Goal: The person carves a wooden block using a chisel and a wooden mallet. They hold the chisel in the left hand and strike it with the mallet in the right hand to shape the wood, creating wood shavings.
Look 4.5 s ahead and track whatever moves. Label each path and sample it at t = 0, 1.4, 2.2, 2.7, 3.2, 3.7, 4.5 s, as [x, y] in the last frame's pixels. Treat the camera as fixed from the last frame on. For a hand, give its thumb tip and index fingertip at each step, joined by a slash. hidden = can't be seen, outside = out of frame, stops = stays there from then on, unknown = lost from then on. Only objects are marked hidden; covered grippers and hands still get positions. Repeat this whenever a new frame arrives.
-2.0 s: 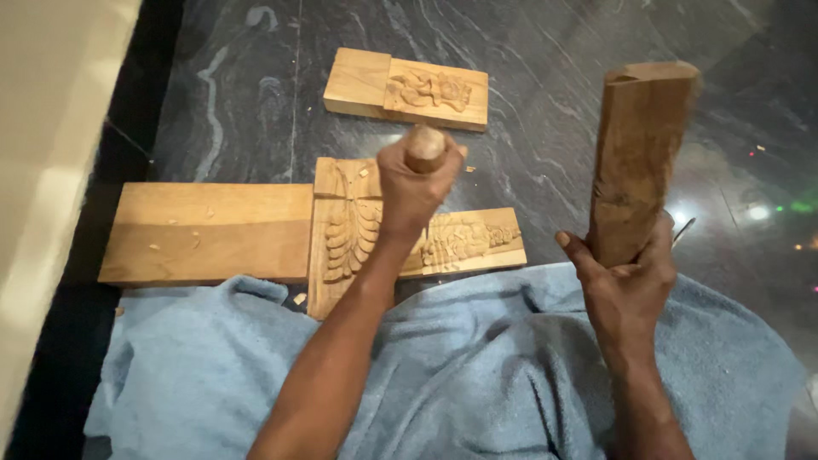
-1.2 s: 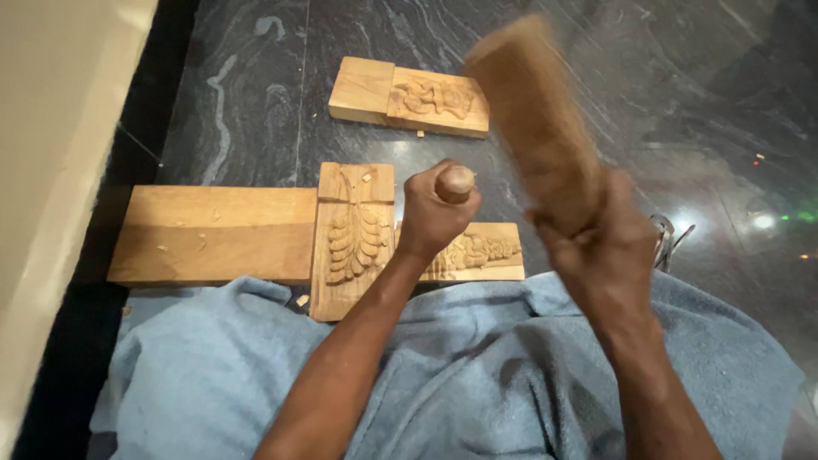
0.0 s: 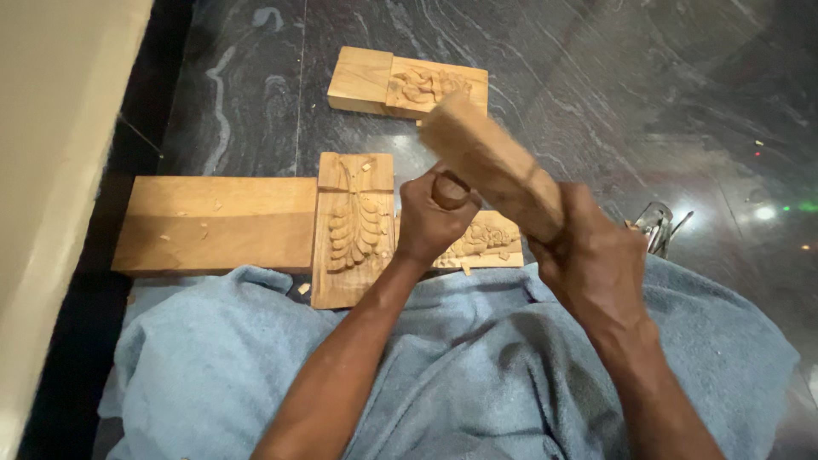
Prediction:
wooden-handled chisel: [449, 193] [393, 158] [449, 185] [427, 170] [454, 195] [421, 180] [395, 176]
flat wooden mallet: [498, 172] [498, 197] [759, 141] [654, 182] [662, 125] [725, 160] [590, 170]
left hand: [480, 193]/[474, 187] [432, 144]/[425, 147] [482, 183]/[470, 191] [465, 169]/[458, 172] [480, 196]/[473, 198] [454, 175]/[449, 176] [427, 157]/[427, 157]
right hand: [535, 235]/[563, 198] [491, 245]/[524, 234] [619, 186]/[640, 200] [571, 244]/[615, 228] [584, 197]/[613, 189] [599, 223]/[652, 210] [552, 240]/[603, 225]

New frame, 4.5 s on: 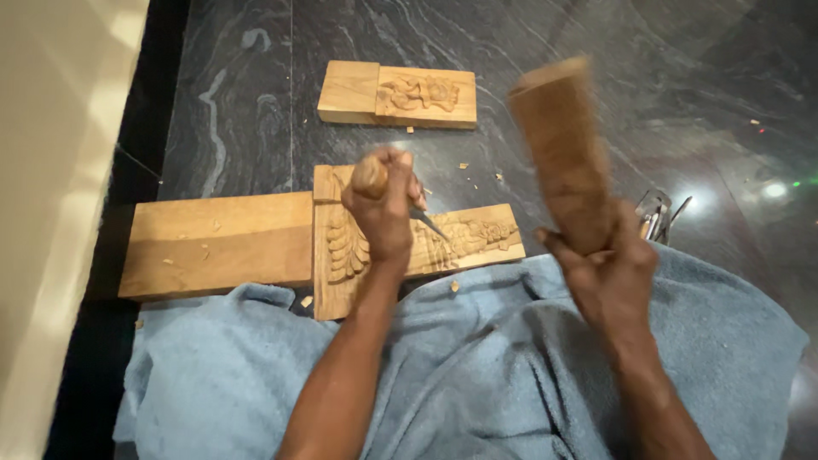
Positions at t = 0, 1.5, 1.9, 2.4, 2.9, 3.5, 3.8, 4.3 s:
wooden-handled chisel: [378, 183] [422, 181] [416, 172] [415, 160] [430, 173] [517, 199] [516, 195] [509, 191]
flat wooden mallet: [569, 160] [565, 127] [497, 173] [614, 133] [473, 136] [700, 162] [709, 165] [585, 181]
left hand: [408, 160]/[408, 160] [451, 176]/[446, 177] [443, 166]/[442, 152] [447, 153]/[445, 143] [459, 170]/[459, 156] [547, 184]/[526, 184] [545, 190]/[524, 186] [531, 190]/[522, 176]
right hand: [539, 232]/[587, 213] [532, 206]/[584, 188] [511, 229]/[549, 205] [548, 205]/[599, 187] [499, 201]/[525, 163] [629, 200]/[658, 195] [641, 201]/[664, 198] [566, 233]/[600, 206]

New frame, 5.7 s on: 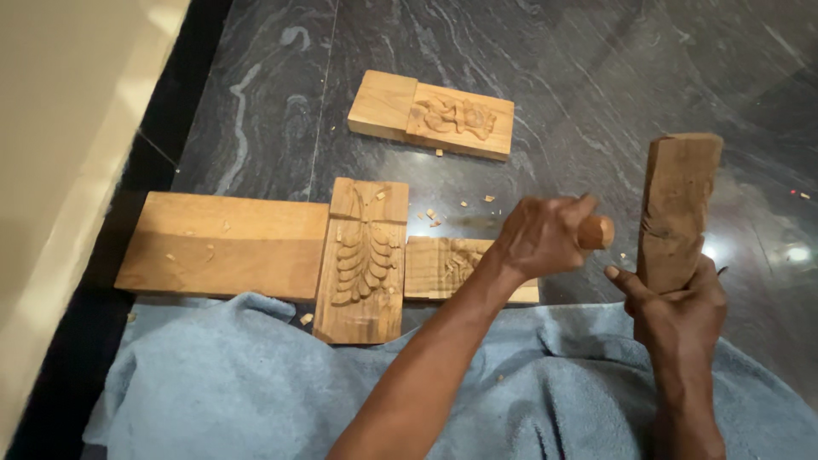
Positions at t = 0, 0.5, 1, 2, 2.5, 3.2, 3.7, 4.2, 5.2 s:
wooden-handled chisel: [573, 234] [540, 223] [535, 208] [535, 220] [530, 218] [439, 160] [453, 165] [469, 175] [411, 151]
flat wooden mallet: [675, 217] [674, 220] [614, 213] [623, 211] [617, 219] [621, 211] [619, 214] [651, 177] [604, 175]
left hand: [585, 228]/[579, 218] [560, 222]/[552, 213] [554, 206]/[545, 196] [550, 214]/[547, 203] [542, 217]/[540, 202] [483, 153]/[471, 161] [495, 166]/[481, 175] [501, 180]/[488, 183] [444, 141]/[446, 141]
right hand: [613, 272]/[660, 262] [612, 272]/[661, 263] [587, 268]/[637, 248] [584, 261]/[631, 245] [575, 269]/[615, 244] [577, 265]/[619, 240] [574, 270]/[621, 245] [577, 249]/[638, 219] [553, 241]/[608, 203]

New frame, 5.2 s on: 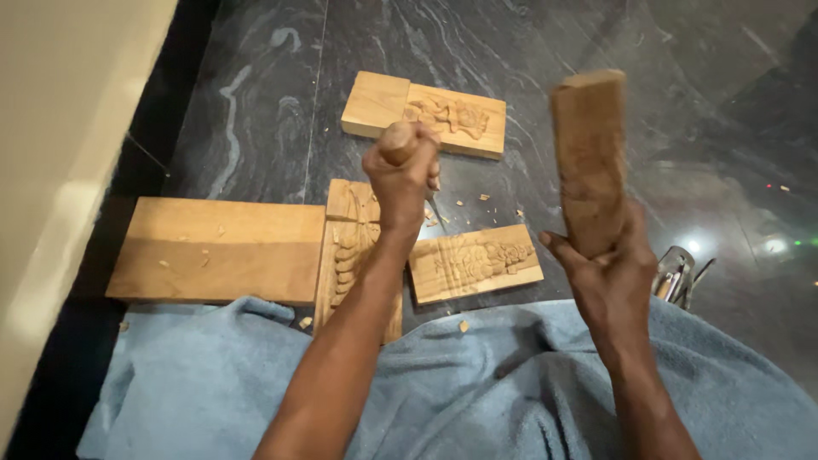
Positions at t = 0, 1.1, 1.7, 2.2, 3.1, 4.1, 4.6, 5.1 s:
wooden-handled chisel: [403, 151] [420, 157] [456, 173] [387, 155] [443, 177] [449, 197] [441, 194] [457, 221]
flat wooden mallet: [592, 169] [590, 155] [619, 131] [521, 178] [596, 216] [623, 156] [579, 186] [507, 212]
small wooden block with tapered carving: [474, 264] [474, 264] [474, 264] [468, 252] [479, 296] stops
left hand: [434, 139]/[436, 139] [457, 144]/[448, 154] [486, 162]/[475, 168] [429, 130]/[419, 137] [491, 169]/[477, 180] [482, 198]/[476, 203] [476, 195]/[470, 197] [493, 219]/[486, 218]
right hand: [545, 235]/[597, 196] [555, 222]/[619, 172] [559, 205]/[624, 166] [501, 227]/[532, 197] [569, 268]/[587, 260] [577, 235]/[652, 227] [550, 259]/[600, 247] [530, 280]/[565, 241]

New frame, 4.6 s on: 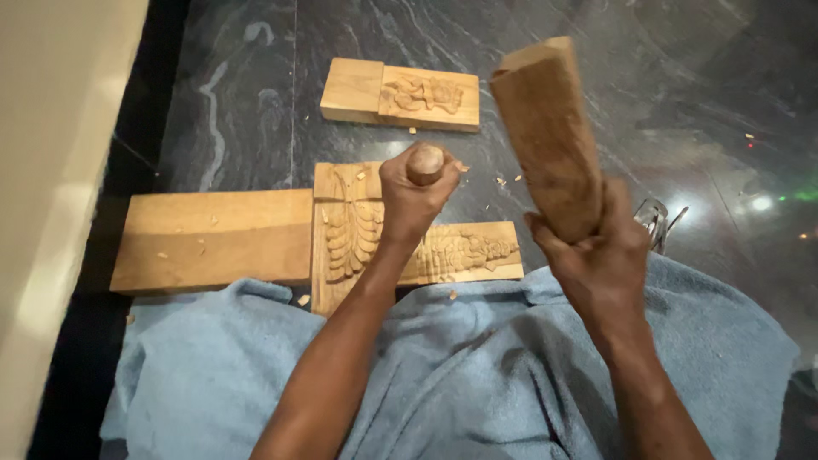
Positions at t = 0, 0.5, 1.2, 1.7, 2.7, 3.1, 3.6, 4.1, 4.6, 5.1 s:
wooden-handled chisel: [426, 167] [443, 192] [444, 203] [432, 194] [441, 198] [393, 181] [445, 214] [422, 200] [411, 203] [352, 180]
flat wooden mallet: [551, 146] [488, 179] [484, 183] [607, 147] [579, 145] [569, 191] [551, 173] [610, 172] [538, 175] [526, 193]
left hand: [458, 165]/[453, 168] [476, 187]/[470, 186] [474, 198]/[468, 192] [462, 187]/[461, 192] [475, 192]/[467, 193] [427, 166]/[427, 164] [474, 210]/[465, 213] [455, 190]/[451, 192] [439, 184]/[435, 183] [387, 153]/[383, 152]
right hand: [530, 217]/[574, 201] [515, 241]/[544, 201] [520, 240]/[549, 210] [548, 228]/[608, 213] [547, 234]/[606, 210] [543, 254]/[596, 232] [536, 246]/[583, 206] [554, 242]/[620, 221] [536, 245]/[569, 210] [514, 239]/[520, 224]

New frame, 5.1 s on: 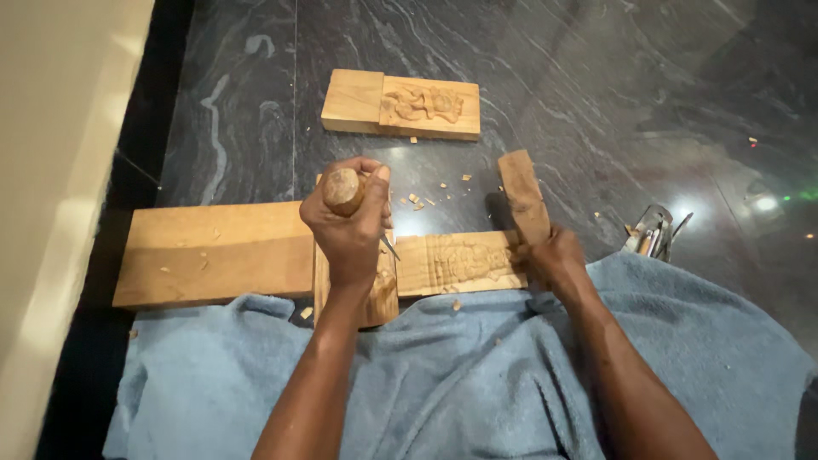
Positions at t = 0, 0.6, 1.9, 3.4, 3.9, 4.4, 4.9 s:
wooden-handled chisel: [348, 198] [337, 197] [324, 192] [392, 199] [512, 199] [651, 261] [648, 262]
flat wooden mallet: [527, 204] [556, 214] [564, 221] [555, 209] [575, 193] [814, 231] outside
small wooden block with tapered carving: [461, 263] [457, 264] [460, 234] [455, 269] stops
left hand: [384, 170]/[380, 169] [370, 169]/[368, 168] [356, 163]/[354, 167] [449, 177]/[430, 156] [570, 209]/[555, 170] [661, 267]/[645, 243] [655, 262]/[638, 251]
right hand: [516, 252]/[522, 236] [552, 245]/[577, 223] [471, 226]/[504, 191] [551, 239]/[560, 227] [572, 222]/[573, 220] [768, 263]/[761, 260] [774, 273]/[775, 272]

